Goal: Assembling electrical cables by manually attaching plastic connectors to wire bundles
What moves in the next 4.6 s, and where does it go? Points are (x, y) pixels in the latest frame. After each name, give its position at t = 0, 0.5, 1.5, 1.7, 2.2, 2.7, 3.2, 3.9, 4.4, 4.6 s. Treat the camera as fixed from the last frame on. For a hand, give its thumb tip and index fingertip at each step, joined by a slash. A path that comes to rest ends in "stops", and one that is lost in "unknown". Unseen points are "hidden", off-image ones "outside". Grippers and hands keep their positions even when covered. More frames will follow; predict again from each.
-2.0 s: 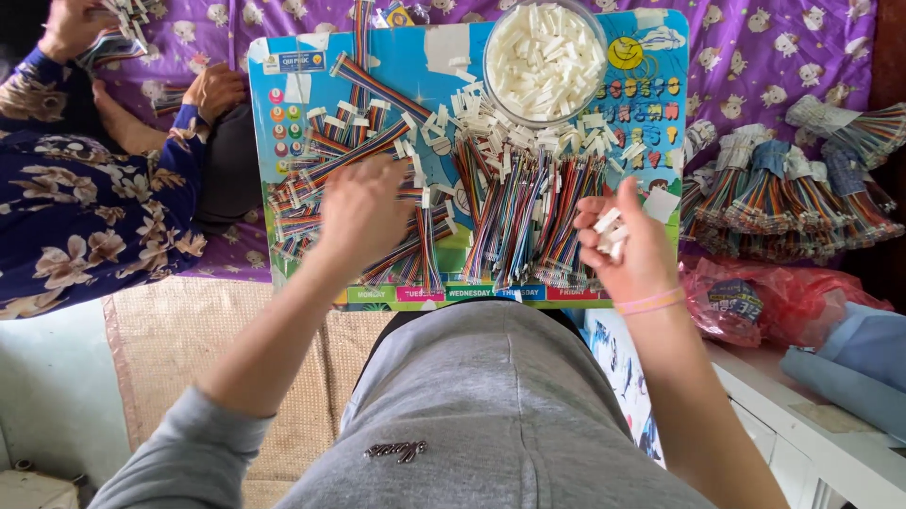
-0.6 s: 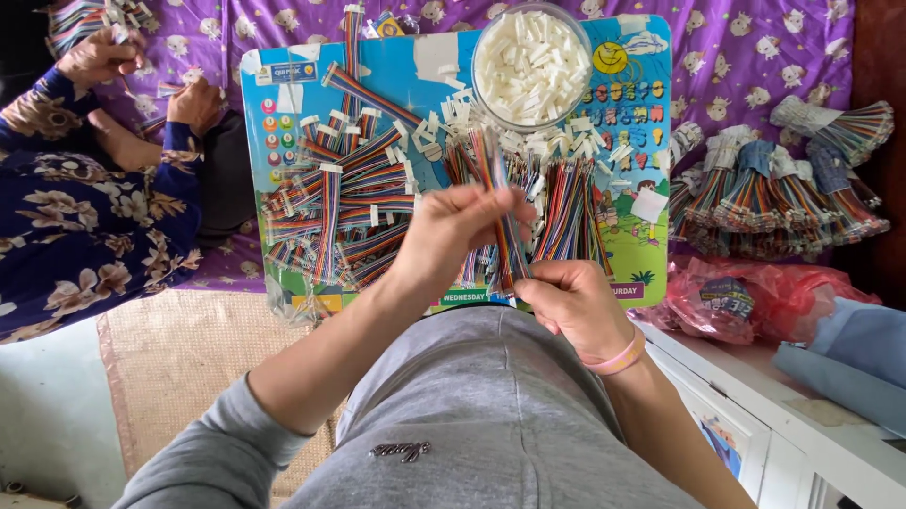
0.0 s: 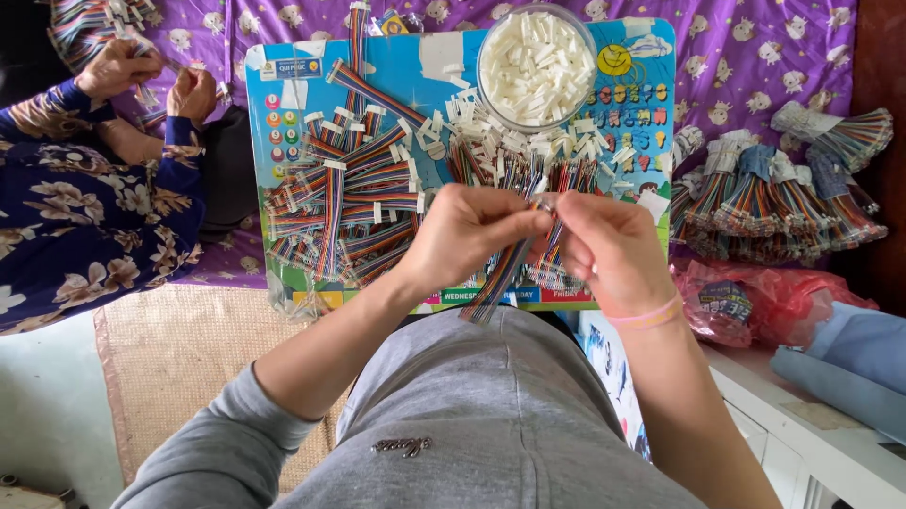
rainbow ribbon cable: (504, 266) (498, 263) (475, 282) (471, 287) (450, 290) (451, 284) stops
handful of white plastic connectors: hidden hidden (547, 262) (554, 271) (571, 293) (575, 294) (575, 298) (565, 285) (561, 277) (559, 277)
left hand: (550, 216)/(548, 235) (531, 237)/(530, 245) (522, 269)/(527, 274) (524, 282)/(527, 285) (508, 298)/(511, 297) (512, 287)/(512, 289) (510, 289)/(513, 289) (510, 289)/(513, 293) (494, 280)/(496, 300) (498, 278)/(498, 300)
right hand: (562, 205)/(546, 219) (540, 205)/(530, 216) (532, 251)/(516, 231) (534, 261)/(520, 248) (535, 279)/(526, 260) (541, 283)/(528, 263) (539, 282)/(528, 264) (531, 281)/(523, 268) (520, 279)/(521, 268) (516, 279)/(518, 268)

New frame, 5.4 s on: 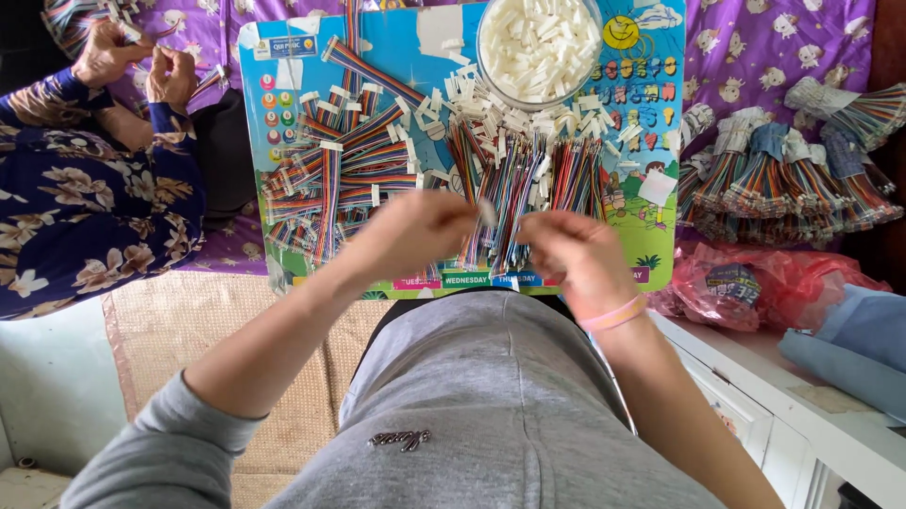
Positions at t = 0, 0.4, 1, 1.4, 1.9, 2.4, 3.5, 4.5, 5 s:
rainbow ribbon cable: (422, 238) (358, 195) stops
rainbow ribbon cable: hidden hidden (561, 191) (513, 203) (530, 176) (499, 198) (489, 250) (468, 235) (470, 263)
handful of white plastic connectors: hidden hidden hidden hidden hidden hidden hidden (561, 228) (563, 255)
left hand: (472, 223)/(478, 236) (534, 235)/(516, 231) (564, 239)/(573, 246) (477, 169)/(544, 222) (532, 233)/(516, 262) (504, 124)/(518, 137) (543, 213)/(549, 232) (509, 203)/(517, 211) (524, 244)/(526, 253)
right hand: (523, 223)/(519, 223) (594, 211)/(587, 224) (565, 253)/(572, 281) (523, 241)/(544, 287) (524, 275)/(533, 285) (513, 281)/(518, 297) (556, 185)/(545, 199) (561, 208)/(537, 185) (545, 226)/(534, 211)

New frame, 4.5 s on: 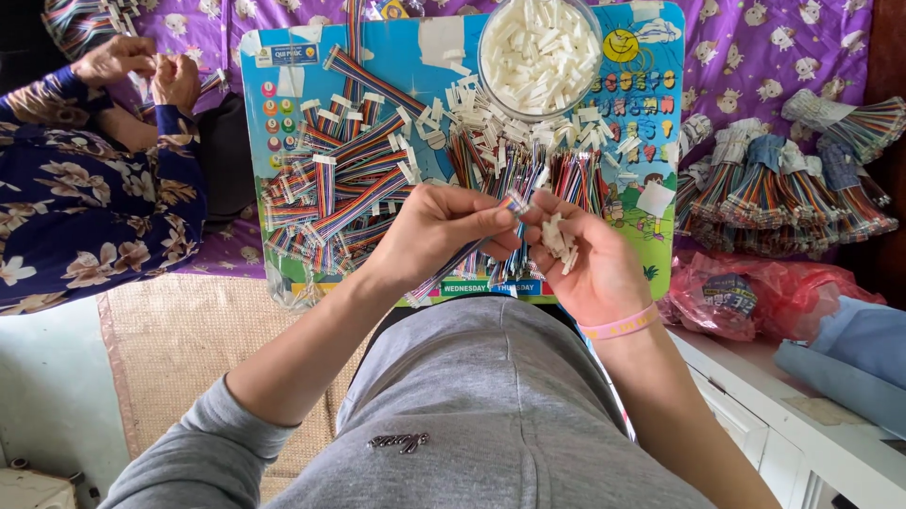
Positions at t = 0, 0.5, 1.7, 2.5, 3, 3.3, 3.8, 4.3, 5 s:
rainbow ribbon cable: (467, 250) (468, 276) (442, 276) (440, 269) (431, 276) (440, 254) (437, 264) (434, 268) (331, 206)
handful of white plastic connectors: (559, 242) (562, 268) (567, 289) (573, 262) (554, 273) (559, 260) (555, 266) (551, 268) hidden
left hand: (509, 219)/(517, 227) (523, 260)/(526, 268) (504, 279)/(508, 281) (507, 265)/(512, 285) (486, 279)/(486, 299) (495, 246)/(481, 271) (477, 241)/(472, 260) (479, 247)/(476, 260) (509, 263)/(509, 256)
right hand: (560, 222)/(537, 199) (543, 239)/(533, 224) (533, 262)/(522, 244) (526, 263)/(524, 249) (502, 271)/(503, 265) (512, 253)/(512, 245) (508, 257)/(509, 252) (506, 261)/(505, 253) (538, 267)/(551, 265)

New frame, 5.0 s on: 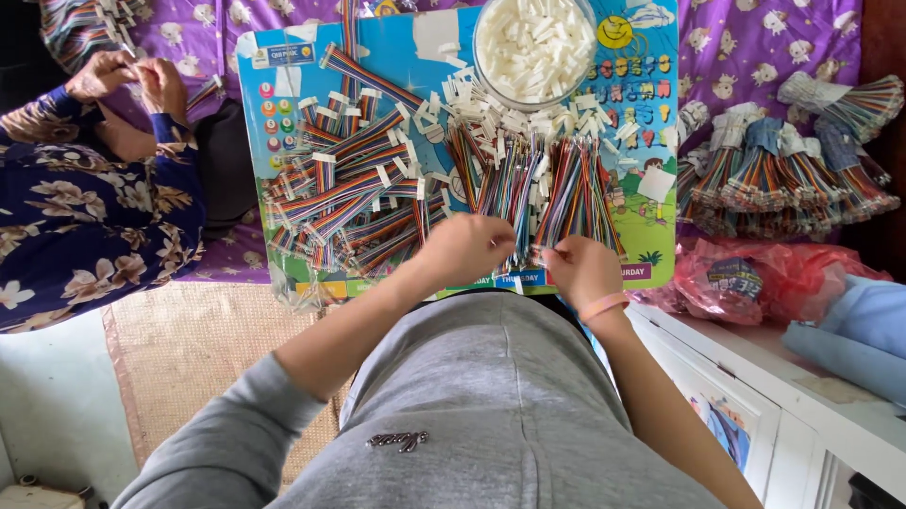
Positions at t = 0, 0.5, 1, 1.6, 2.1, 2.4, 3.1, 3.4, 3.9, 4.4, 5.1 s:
rainbow ribbon cable: hidden (546, 203) (523, 176) (480, 198) (495, 259) (497, 260) (489, 257) (483, 263) (475, 235) (477, 261) (456, 259)
handful of white plastic connectors: hidden hidden hidden hidden hidden hidden hidden hidden (557, 225) (551, 257) hidden
left hand: (514, 249)/(513, 243) (545, 244)/(530, 243) (546, 240)/(540, 260) (501, 122)/(509, 131) (546, 218)/(545, 237) (555, 218)/(557, 237) (547, 222)/(546, 232) (545, 225)/(545, 241) (517, 194)/(527, 199) (530, 245)/(537, 250) (517, 267)/(521, 268)
right hand: (543, 255)/(555, 252) (555, 248)/(538, 247) (530, 256)/(524, 264) (527, 244)/(518, 267) (554, 179)/(537, 188) (556, 182)/(545, 190) (547, 189)/(538, 197) (546, 192)/(537, 202) (561, 210)/(544, 192) (534, 243)/(517, 223) (546, 255)/(531, 241)

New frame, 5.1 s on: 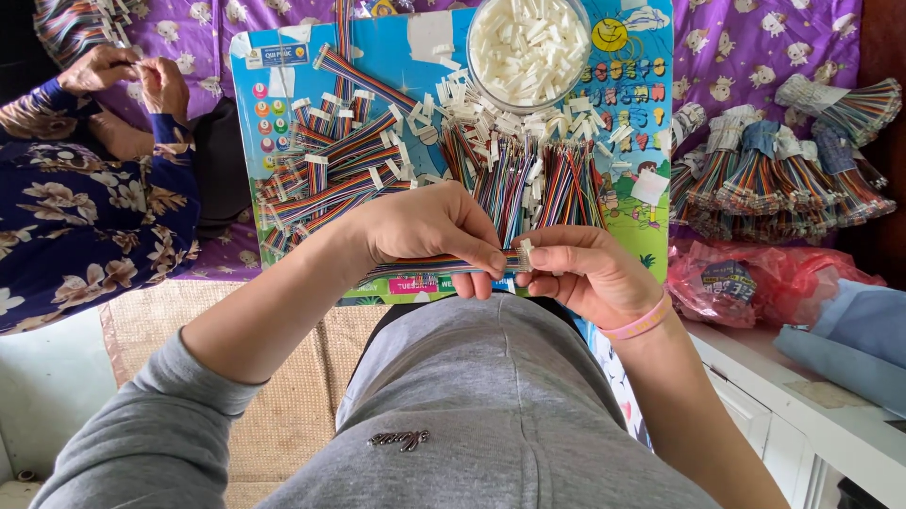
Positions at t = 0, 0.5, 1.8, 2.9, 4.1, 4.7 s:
rainbow ribbon cable: (444, 264) (445, 264) (441, 273) (435, 274) (443, 247) (441, 246)
handful of white plastic connectors: hidden hidden (569, 258) (554, 268) (551, 256) (545, 249)
left hand: (504, 273)/(507, 274) (503, 272)/(507, 273) (498, 261)/(504, 276) (486, 264)/(482, 291) (492, 247)/(476, 268) (492, 248)/(482, 261)
right hand: (535, 260)/(520, 245) (538, 262)/(520, 246) (519, 259)/(522, 251) (507, 268)/(507, 260) (513, 253)/(509, 249) (507, 246)/(505, 239)

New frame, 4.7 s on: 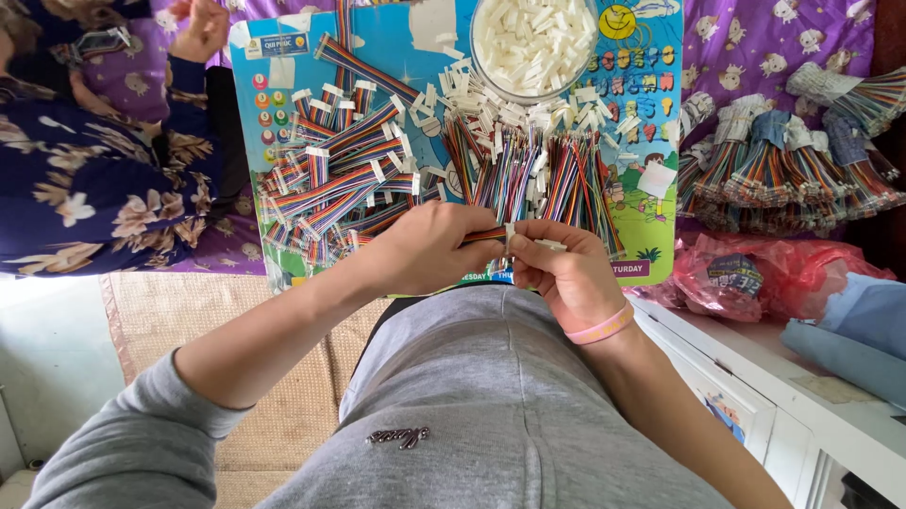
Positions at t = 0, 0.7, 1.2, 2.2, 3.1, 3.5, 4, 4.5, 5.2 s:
rainbow ribbon cable: (444, 243) (447, 241) (451, 231) (444, 236) (338, 190) stops
rainbow ribbon cable: hidden hidden hidden hidden hidden (556, 202) (557, 204) (541, 169) (473, 205)
handful of white plastic connectors: (551, 246) (548, 244) (550, 252) (544, 257) hidden hidden hidden (561, 263) (543, 273)
left hand: (497, 245)/(487, 258) (499, 234)/(482, 249) (498, 229)/(494, 236) (504, 229)/(499, 235) (375, 193)/(369, 174) (496, 228)/(496, 218) (546, 254)/(547, 233) (521, 246)/(513, 269) (482, 131)/(494, 142)
right hand: (512, 243)/(510, 236) (512, 241)/(509, 236) (528, 224)/(521, 218) (517, 228)/(509, 223) (615, 228)/(614, 246) (526, 261)/(569, 251) (556, 231)/(562, 275) (517, 265)/(516, 271) (489, 266)/(483, 273)

